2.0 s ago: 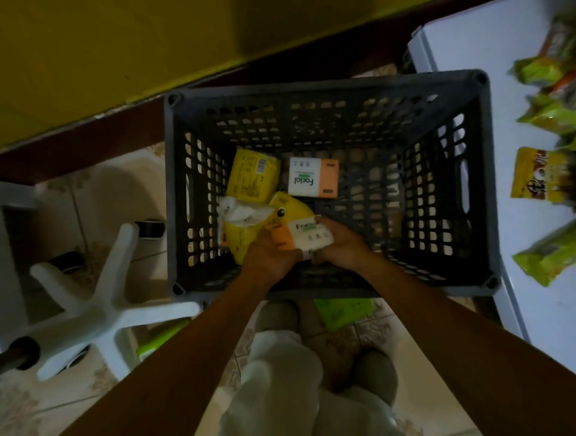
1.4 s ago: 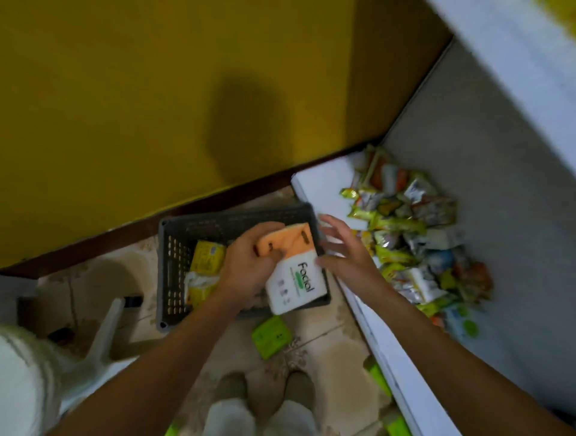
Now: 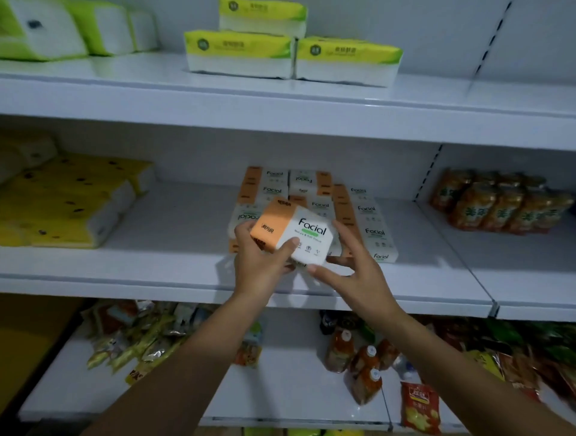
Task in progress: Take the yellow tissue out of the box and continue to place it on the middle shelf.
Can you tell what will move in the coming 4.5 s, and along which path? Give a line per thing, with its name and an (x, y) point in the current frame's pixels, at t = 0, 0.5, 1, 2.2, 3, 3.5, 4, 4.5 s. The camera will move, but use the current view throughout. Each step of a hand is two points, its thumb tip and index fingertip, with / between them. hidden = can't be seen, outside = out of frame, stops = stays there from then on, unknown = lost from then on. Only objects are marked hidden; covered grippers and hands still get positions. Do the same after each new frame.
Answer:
orange and white Facial tissue pack: (292, 232) (322, 201) (311, 200) hidden hidden hidden hidden (311, 198)
orange and white Facial tissue pack: outside outside outside outside outside outside outside (25, 387)
left hand: (295, 239)/(263, 220) (289, 199)/(274, 187) (235, 221)/(224, 210) outside outside outside outside (17, 386)/(10, 376)
right hand: (308, 264)/(331, 217) (330, 208)/(336, 188) (314, 209)/(322, 186) outside outside outside outside outside/(51, 343)

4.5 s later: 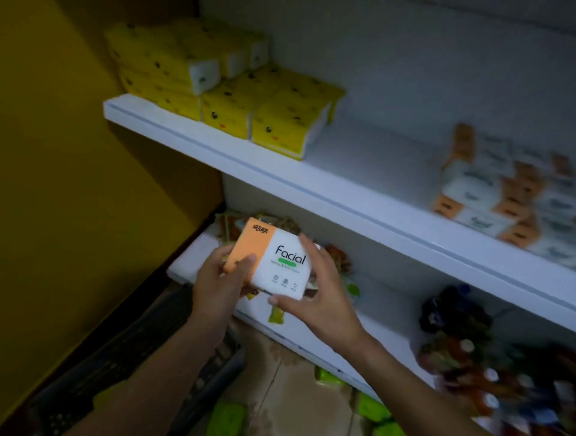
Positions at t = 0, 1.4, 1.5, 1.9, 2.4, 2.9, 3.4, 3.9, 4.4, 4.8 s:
orange and white Facial tissue pack: (270, 259) (566, 215) outside outside hidden hidden hidden hidden hidden hidden
yellow tissue pack with cartoon face: outside outside outside outside outside outside outside (122, 367) (145, 305) (101, 225)
left hand: (252, 255)/(246, 244) (506, 236)/(491, 217) (488, 231)/(477, 213) (357, 222)/(351, 205) (111, 354)/(104, 343) outside outside (80, 384)/(82, 390) (127, 301)/(111, 293) (74, 219)/(64, 207)
right hand: (263, 298)/(295, 231) (552, 238)/outside (565, 228)/outside (420, 187)/(430, 133) (165, 303)/(172, 254) (140, 415)/(142, 390) outside/(118, 419) (134, 363)/(123, 340) (151, 298)/(157, 269) (95, 249)/(110, 196)

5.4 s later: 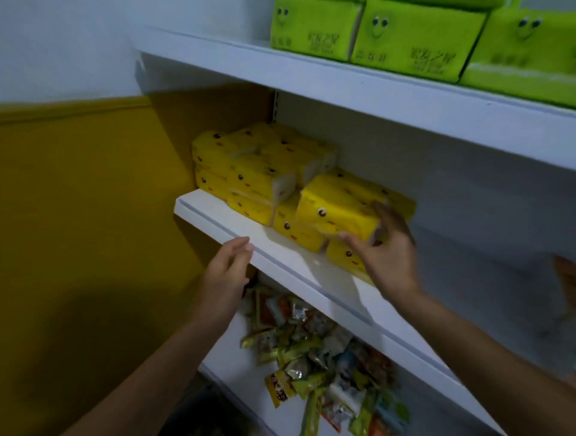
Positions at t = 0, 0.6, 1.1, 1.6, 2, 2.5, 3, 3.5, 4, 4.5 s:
yellow tissue pack with cartoon face: (338, 210) (353, 170) (350, 166) stops
yellow tissue pack with cartoon face: outside outside outside outside outside outside outside (154, 327) (333, 185) (331, 182)
left hand: (245, 241)/(251, 233) (240, 246)/(232, 242) (233, 264)/(218, 247) outside outside outside outside (107, 389)/(119, 339) (273, 260)/(274, 235) (272, 253)/(276, 233)
right hand: (339, 230)/(370, 198) (352, 178)/(377, 163) (307, 170)/(319, 135) (120, 431)/(123, 382) outside outside outside (162, 367)/(191, 294) (334, 199)/(360, 174) (332, 187)/(356, 174)

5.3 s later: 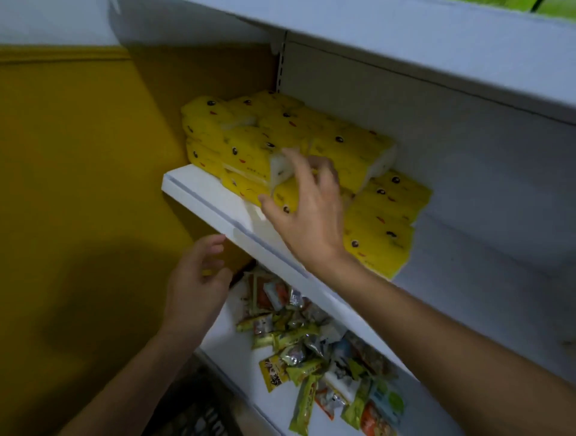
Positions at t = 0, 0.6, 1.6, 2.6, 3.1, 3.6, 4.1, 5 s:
yellow tissue pack with cartoon face: outside outside outside (75, 418) (196, 282) (313, 180) stops
left hand: (223, 263)/(228, 234) outside outside outside (148, 320)/(132, 265) (224, 269)/(214, 239) (169, 294)/(161, 264) outside
right hand: (262, 193)/(283, 149) outside/(50, 373) outside outside/(124, 356) (212, 331)/(234, 261) (317, 197)/(347, 181) (263, 227)/(287, 190) outside

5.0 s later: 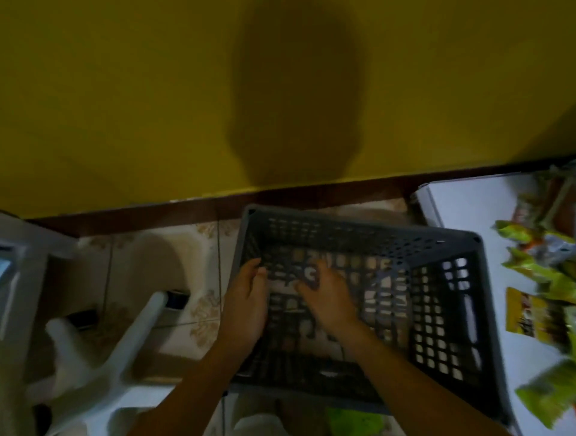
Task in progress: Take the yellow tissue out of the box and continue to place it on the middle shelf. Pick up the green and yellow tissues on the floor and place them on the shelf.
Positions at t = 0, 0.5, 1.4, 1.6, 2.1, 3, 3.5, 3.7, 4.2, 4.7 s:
right hand: (295, 276)/(306, 257) (261, 298)/(261, 283) unknown

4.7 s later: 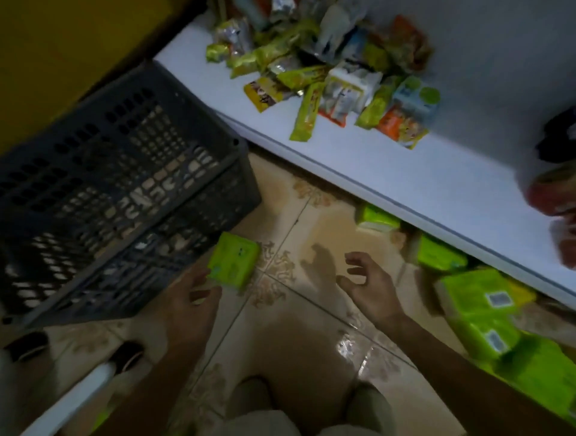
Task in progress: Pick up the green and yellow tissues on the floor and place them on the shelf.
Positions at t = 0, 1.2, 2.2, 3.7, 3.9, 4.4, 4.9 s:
green tissue pack with smiley face: (234, 261) (272, 218) hidden hidden hidden hidden hidden
left hand: (217, 283)/(209, 269) (274, 250)/(249, 223) unknown
right hand: (336, 276)/(342, 255) (283, 241)/(288, 204) unknown

